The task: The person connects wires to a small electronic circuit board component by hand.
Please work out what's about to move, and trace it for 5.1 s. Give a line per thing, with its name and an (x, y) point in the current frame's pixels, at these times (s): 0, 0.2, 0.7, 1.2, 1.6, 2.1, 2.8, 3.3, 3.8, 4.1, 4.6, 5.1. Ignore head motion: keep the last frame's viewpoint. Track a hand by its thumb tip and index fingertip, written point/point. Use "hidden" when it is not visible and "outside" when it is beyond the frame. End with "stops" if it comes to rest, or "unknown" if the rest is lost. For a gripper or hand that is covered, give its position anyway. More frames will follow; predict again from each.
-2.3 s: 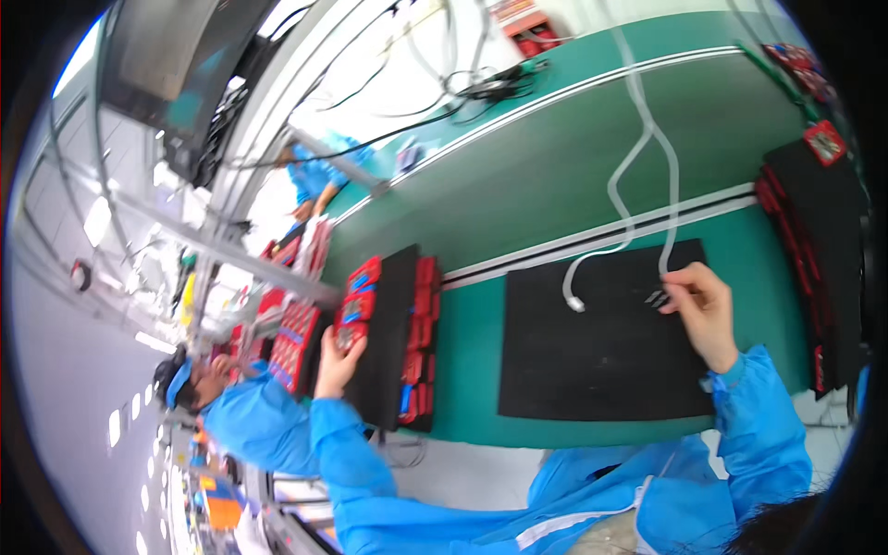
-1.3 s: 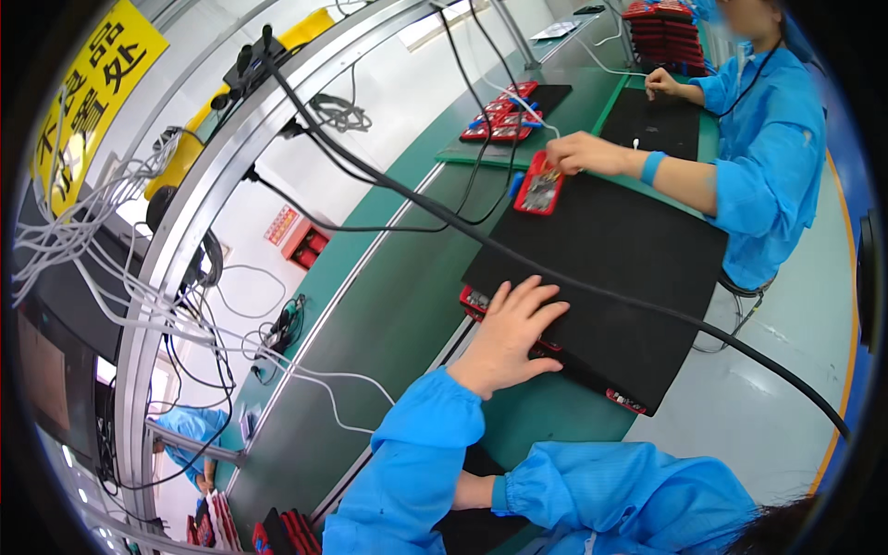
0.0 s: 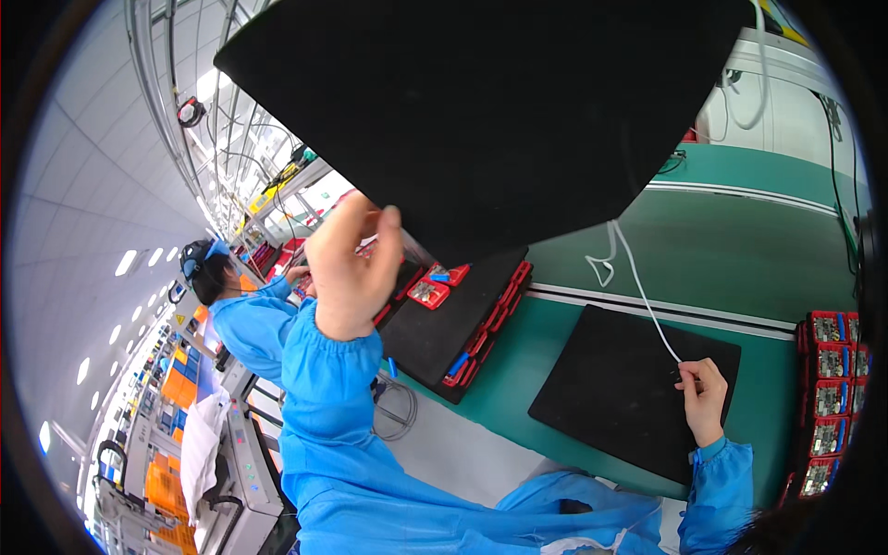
black foam sheet: (486, 111) (440, 153) (367, 226) (392, 248) (405, 253) (412, 248) (464, 257) stops
red case with circuit board: hidden hidden hidden hidden hidden hidden hidden hidden hidden (806, 486) (773, 454) (636, 401)
white cable with probe pins: (642, 294) (706, 264) (727, 266) (746, 270) (722, 276) (724, 287) (732, 293) (727, 277) (729, 274) (729, 271) (736, 297) (738, 277)
left hand: (395, 207)/(390, 196) (322, 204)/(327, 192) (328, 216)/(327, 202) (356, 229)/(356, 215) (379, 244)/(376, 225) (384, 247)/(381, 231) (408, 255)/(398, 211) (767, 471)/(785, 445) (786, 502)/(799, 477) (782, 505)/(801, 472) (739, 473)/(765, 432) (608, 384)/(645, 374)
right hand: (687, 370)/(682, 367) (688, 365)/(684, 362) (696, 367)/(692, 366) (696, 371)/(693, 370) (697, 372)/(694, 372) (697, 373)/(693, 371) (692, 374)/(688, 369) (675, 369)/(677, 363) (673, 363)/(671, 358) (674, 364)/(673, 359) (691, 363)/(691, 360) (708, 356)/(705, 352)

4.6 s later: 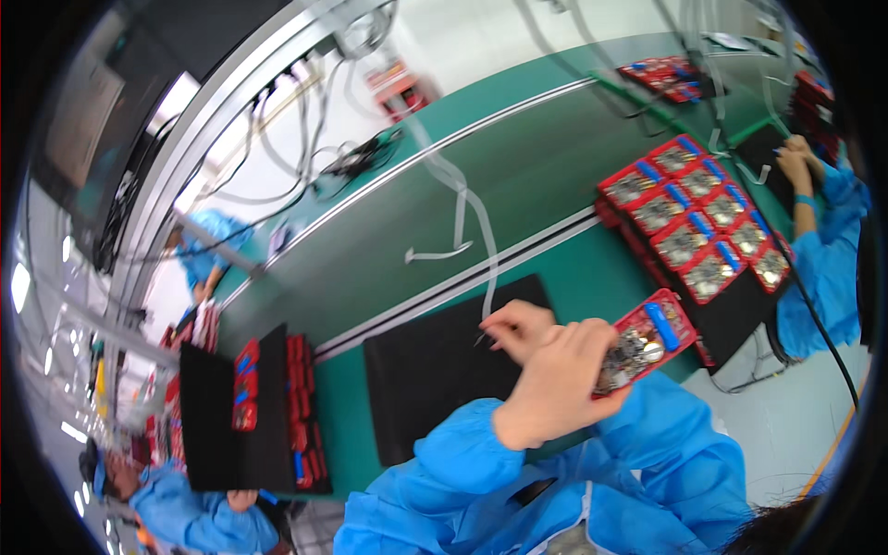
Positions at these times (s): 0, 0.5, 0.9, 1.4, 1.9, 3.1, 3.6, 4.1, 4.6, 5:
red case with circuit board: (640, 344) (454, 396) (448, 389) stops
white cable with probe pins: (488, 236) (474, 220) (444, 262) (452, 276) (452, 293) (453, 303) (454, 304) (456, 305) (454, 303) (448, 308)
left hand: (614, 387)/(607, 341) (424, 398)/(446, 369) (446, 374)/(434, 363) (437, 381)/(433, 373) (437, 385)/(432, 374) (438, 383)/(432, 375) (439, 383)/(433, 376) (438, 384)/(430, 378) (439, 383)/(428, 365) (439, 388)/(421, 351)
right hand: (484, 326)/(484, 323) (495, 310)/(490, 308) (444, 361)/(433, 360) (442, 371)/(432, 361) (447, 373)/(447, 367) unknown

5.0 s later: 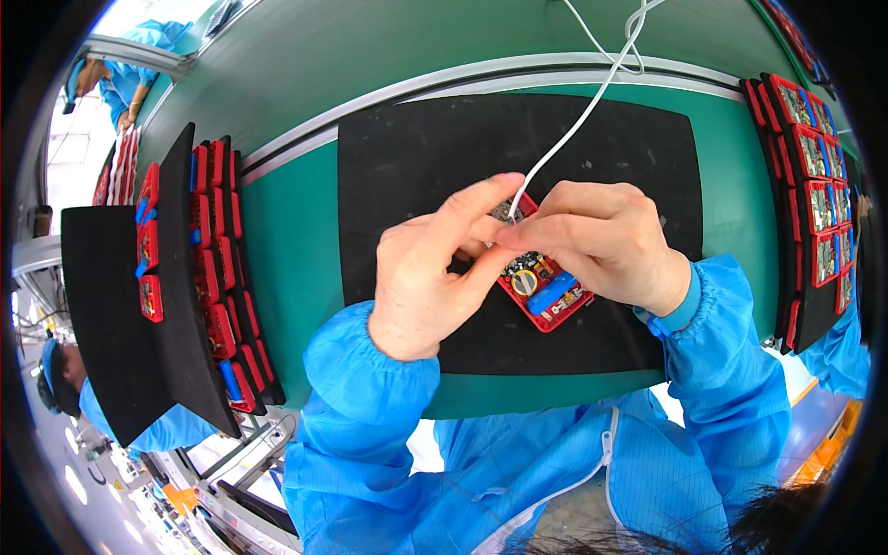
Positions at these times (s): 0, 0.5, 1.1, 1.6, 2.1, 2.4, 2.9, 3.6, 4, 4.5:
white cable with probe pins: (591, 108) (598, 105) (606, 78) (641, 99) (587, 81) (602, 75) (601, 74) (597, 76) (602, 73) (612, 52)
white USB cable: (617, 65) (617, 65) (613, 11) (638, 27) (542, 46) (590, 85) (604, 103) (596, 97) (595, 98) (611, 70)
left hand: (509, 252)/(506, 175) (462, 64)/(462, 24) outside (567, 15)/(559, 18) (435, 166)/(446, 147) (446, 184)/(456, 169) (444, 183)/(464, 162) (465, 207)/(465, 157) (480, 210)/(480, 184) (459, 188)/(468, 151)
right hand: (535, 244)/(512, 241) (548, 238)/(515, 232) (539, 251)/(511, 246) (539, 250)/(515, 242) (543, 245)/(516, 243) (548, 241)/(521, 239) (550, 240)/(526, 237) (550, 238)/(530, 237) (546, 238)/(529, 236) (544, 233)/(528, 229)

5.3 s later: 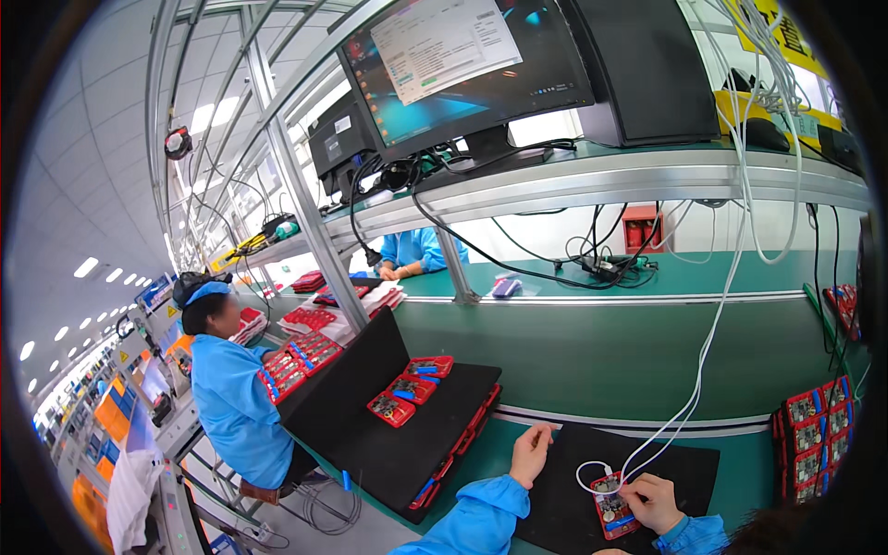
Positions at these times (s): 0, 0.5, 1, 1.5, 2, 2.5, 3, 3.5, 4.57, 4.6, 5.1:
white cable with probe pins: (687, 416) (693, 407) (698, 390) (701, 383) (704, 400) (699, 406) (698, 397) stops
left hand: (547, 429)/(553, 427) (556, 432)/(561, 429) (557, 434)/(562, 432) (559, 432)/(563, 430) (569, 427)/(572, 426) (562, 430)/(565, 428) (559, 436)/(563, 434) (559, 435)/(563, 432) (559, 441)/(556, 437) (559, 440)/(556, 437) (602, 457)/(611, 447)
right hand: (623, 494)/(623, 493) (629, 494)/(629, 494) (628, 496)/(626, 496) (629, 493)/(628, 492) (643, 489)/(639, 487) (638, 489)/(638, 492) (629, 496)/(627, 496) stops

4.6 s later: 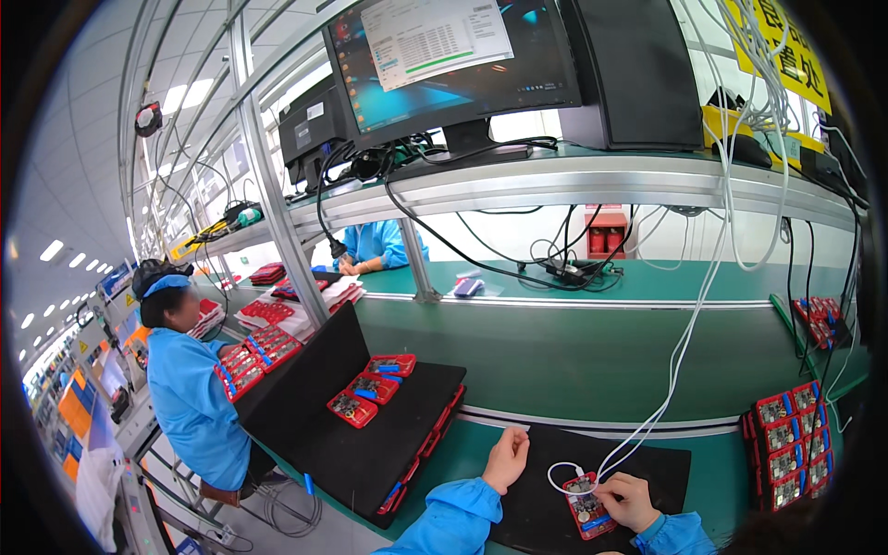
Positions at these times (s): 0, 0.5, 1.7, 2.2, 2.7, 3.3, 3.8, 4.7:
red case with circuit board: (590, 505) (590, 505) (589, 505) (586, 511) (598, 505) (429, 470) (337, 433) hidden
white cable with probe pins: (669, 395) (668, 393) (687, 377) (693, 372) (699, 367) (694, 375) (694, 372) (684, 382)
white USB cable: (645, 426) (645, 426) (647, 408) (645, 426) (662, 380) stops
left hand: (527, 441)/(524, 437) (573, 457)/(582, 447) (561, 486)/(568, 479) (551, 496)/(558, 488) (562, 487)/(576, 465) (415, 488)/(435, 449) (341, 447)/(322, 419) (703, 544)/(723, 513)
right hand: (599, 494)/(598, 492) (598, 492)/(597, 490) (626, 459)/(625, 455) unknown

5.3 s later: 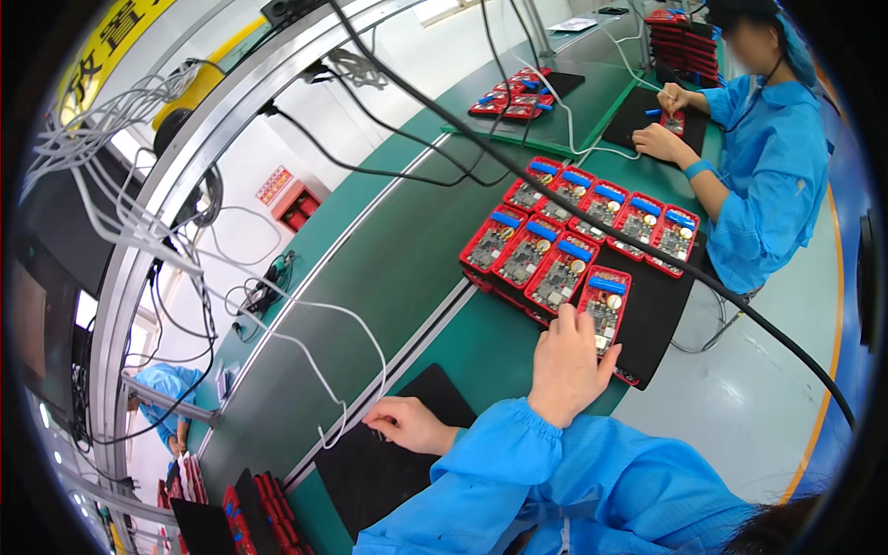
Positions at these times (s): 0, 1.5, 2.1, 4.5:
red case with circuit board: (601, 308) (413, 470) stops
white cable with probe pins: (361, 322) (356, 383) (356, 390) (368, 390)
left hand: (616, 345)/(589, 324) (379, 460)/(368, 444) (378, 473)/(372, 465) unknown
right hand: (373, 422)/(369, 419) (385, 452)/(374, 452) (388, 464)/(386, 459) (391, 463)/(386, 459)

